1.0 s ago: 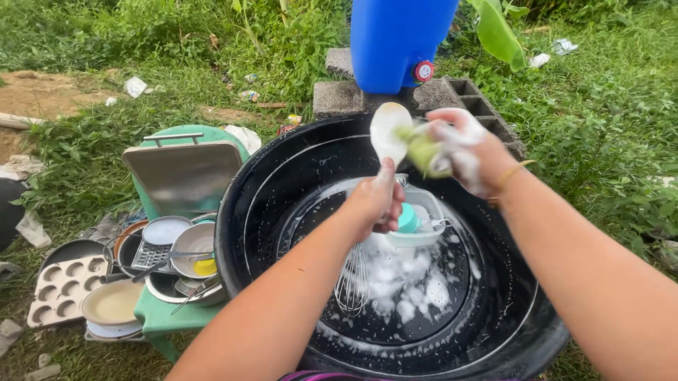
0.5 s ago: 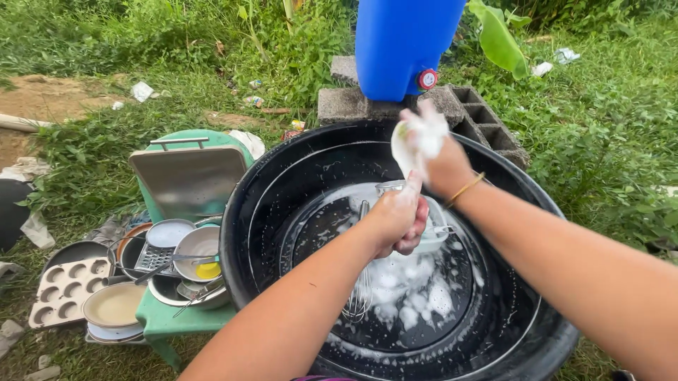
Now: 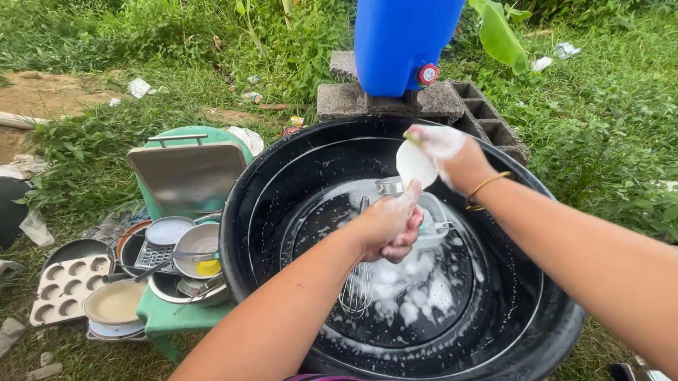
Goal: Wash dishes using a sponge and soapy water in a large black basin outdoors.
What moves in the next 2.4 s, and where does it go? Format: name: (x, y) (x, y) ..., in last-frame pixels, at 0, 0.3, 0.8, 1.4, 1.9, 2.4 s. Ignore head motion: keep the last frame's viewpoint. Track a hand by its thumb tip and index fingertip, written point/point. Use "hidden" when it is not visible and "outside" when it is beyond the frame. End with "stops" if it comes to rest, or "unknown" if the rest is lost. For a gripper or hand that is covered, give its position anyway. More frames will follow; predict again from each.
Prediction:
white rice paddle: (415, 174) (414, 175) (425, 173) (409, 177) (390, 155) (370, 176)
soapy green sponge: (429, 140) (424, 139) (448, 136) (429, 155) (406, 181) (402, 204)
left hand: (416, 178)/(410, 223) (412, 186)/(409, 220) (406, 199)/(396, 212) (395, 192)/(406, 220) (400, 179)/(409, 216) (353, 145)/(369, 152)
right hand: (420, 141)/(412, 128) (425, 131)/(412, 127) (439, 156)/(419, 144) (421, 149)/(412, 149) (394, 163)/(383, 166) (386, 188)/(378, 204)

